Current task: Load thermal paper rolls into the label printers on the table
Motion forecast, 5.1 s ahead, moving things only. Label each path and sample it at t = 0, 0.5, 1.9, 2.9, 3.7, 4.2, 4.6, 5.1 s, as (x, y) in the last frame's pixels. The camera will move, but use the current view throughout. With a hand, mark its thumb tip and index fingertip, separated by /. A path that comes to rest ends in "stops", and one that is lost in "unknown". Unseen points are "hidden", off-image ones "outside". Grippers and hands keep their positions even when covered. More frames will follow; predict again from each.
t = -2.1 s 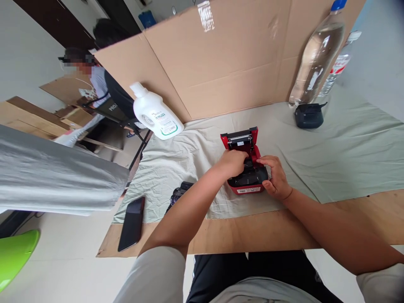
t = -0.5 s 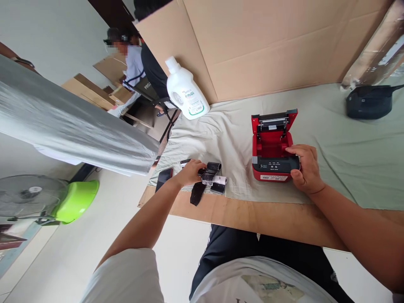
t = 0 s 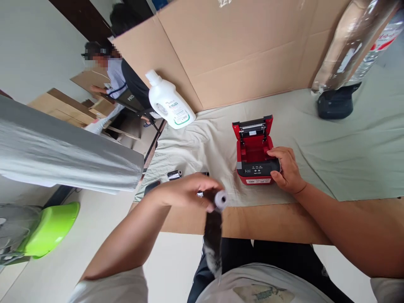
red and black label printer: (256, 157) (256, 157) (257, 156) (261, 157) (188, 127) stops
black thermal paper roll: (216, 201) (257, 158) hidden hidden hidden hidden hidden hidden
left hand: (215, 212)/(223, 203) (259, 156)/(254, 155) (244, 168)/(246, 156) (245, 163)/(241, 148) (176, 125)/(177, 125) (237, 145)/(237, 143) (248, 158)/(249, 158) (252, 159)/(253, 158)
right hand: (271, 172)/(267, 154) (261, 185)/(263, 159) (255, 179)/(267, 152) (278, 154)/(271, 152) (256, 176)/(252, 166) (255, 183)/(252, 170) (293, 133)/(309, 119) (313, 112)/(343, 106)

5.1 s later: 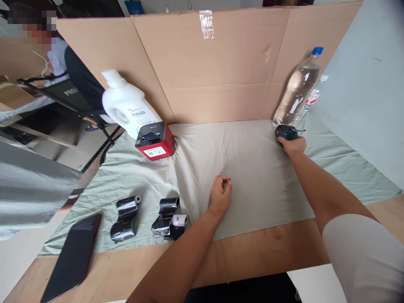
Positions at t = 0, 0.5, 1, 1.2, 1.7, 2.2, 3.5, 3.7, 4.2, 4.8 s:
small black label printer: (287, 134) (226, 181) (230, 183) (233, 182) (237, 181) (237, 182) (243, 197) stops
black thermal paper roll: hidden hidden hidden hidden hidden hidden (245, 197) (244, 197) (184, 209) (145, 232)
left hand: (230, 182)/(230, 180) (218, 172)/(213, 165) (231, 179)/(216, 165) (226, 175)/(219, 163) (227, 177)/(222, 164) (228, 176)/(223, 165) (249, 195)/(245, 198) (252, 193)/(247, 195) (189, 213)/(193, 200) (131, 209)/(136, 200)
right hand: (277, 140)/(295, 138) (229, 200)/(239, 172) (226, 193)/(237, 163) (230, 189)/(240, 162) (235, 184)/(239, 163) (240, 184)/(240, 161) (248, 169)/(247, 179) (248, 169)/(246, 178) (248, 170)/(251, 180) (247, 171)/(250, 180)

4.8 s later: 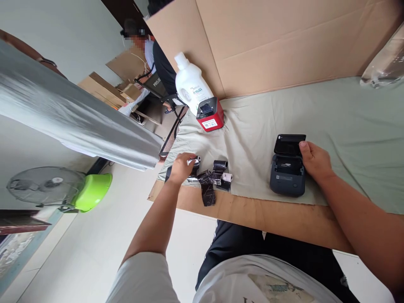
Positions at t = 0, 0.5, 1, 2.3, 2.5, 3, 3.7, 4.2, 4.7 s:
small black label printer: (288, 169) (287, 169) (287, 169) (288, 173) (287, 174) (284, 168) (277, 161) (303, 129) (397, 97)
black thermal paper roll: (194, 162) (189, 145) (292, 163) hidden hidden hidden hidden hidden hidden
left hand: (196, 163)/(198, 157) (196, 151)/(197, 144) (288, 171)/(294, 163) (266, 151)/(265, 149) (279, 158)/(274, 153) (281, 159)/(271, 148) (270, 151)/(264, 146) (289, 169)/(286, 159) (284, 194)/(298, 192)
right hand: (302, 141)/(302, 154) (301, 140)/(299, 155) (299, 140)/(295, 154) (301, 138)/(295, 154) (289, 150)/(295, 158) (286, 154)/(288, 149) (289, 149)/(279, 147) (314, 127)/(311, 127) outside

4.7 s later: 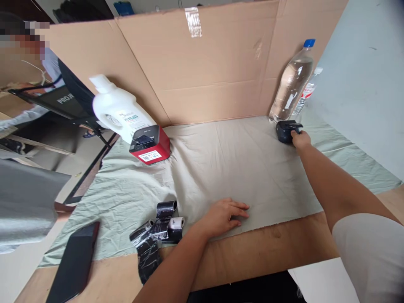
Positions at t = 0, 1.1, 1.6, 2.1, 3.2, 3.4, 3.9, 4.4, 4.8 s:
red and black label printer: (150, 145) (151, 144) (197, 159) (234, 184) stops
black thermal paper roll: hidden hidden hidden hidden hidden (232, 184) (235, 178) (234, 178) (139, 205)
left hand: (239, 225)/(250, 218) (164, 144)/(126, 138) (204, 166)/(166, 142) (245, 209)/(215, 186) (216, 198)/(210, 161) (216, 198)/(209, 162) (227, 178)/(231, 171) (231, 182)/(235, 173) (137, 213)/(148, 198)
right hand: (290, 129)/(295, 130) (251, 196)/(252, 180) (240, 186)/(239, 170) (250, 166)/(238, 157) (236, 205)/(242, 201) (242, 203)/(241, 198) (258, 177)/(248, 172) stops

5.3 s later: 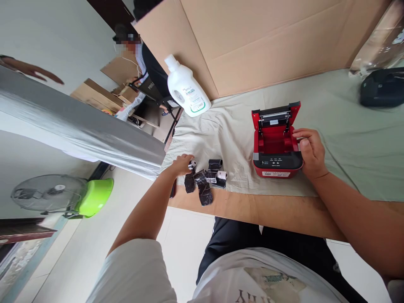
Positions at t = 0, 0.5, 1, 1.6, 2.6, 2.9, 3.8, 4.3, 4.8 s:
red and black label printer: (276, 148) (276, 148) (276, 148) (276, 148) (277, 148) (276, 148) (266, 144) (202, 113) (203, 112)
black thermal paper roll: (201, 178) (198, 187) (276, 143) (276, 146) hidden hidden hidden hidden hidden
left hand: (189, 171)/(194, 160) (197, 191)/(203, 190) (273, 146)/(280, 140) (273, 149)/(278, 142) (260, 161)/(263, 147) (259, 159)/(261, 146) (246, 142)/(252, 136) (191, 110)/(194, 110) (200, 109)/(198, 107)
right hand: (304, 140)/(293, 138) (303, 140)/(293, 137) (303, 140)/(294, 136) (303, 140)/(294, 135) (293, 156)/(287, 146) (297, 151)/(288, 148) (292, 142)/(286, 138) (271, 152)/(270, 149) (270, 154)/(268, 153)

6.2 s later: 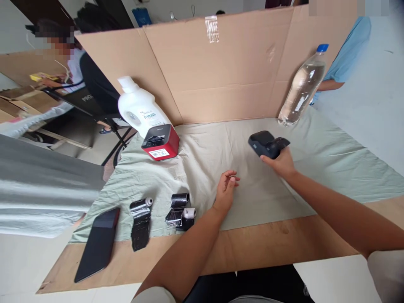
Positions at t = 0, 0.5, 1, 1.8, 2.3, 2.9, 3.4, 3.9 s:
small black label printer: (265, 145) (228, 175) (237, 176) (240, 176) (242, 178) (243, 188) stops
left hand: (233, 176)/(234, 172) (217, 168)/(218, 161) (222, 167)/(225, 162) (229, 171)/(231, 173) (231, 174)/(231, 175) (233, 175)/(232, 185) (230, 178)/(231, 178) (251, 184)/(247, 188)
right hand: (260, 155)/(273, 145) (246, 172)/(242, 163) (236, 182)/(240, 160) (242, 177)/(245, 156) (246, 173)/(246, 160) (248, 166)/(256, 178) (244, 170)/(249, 180) (244, 170)/(247, 180)

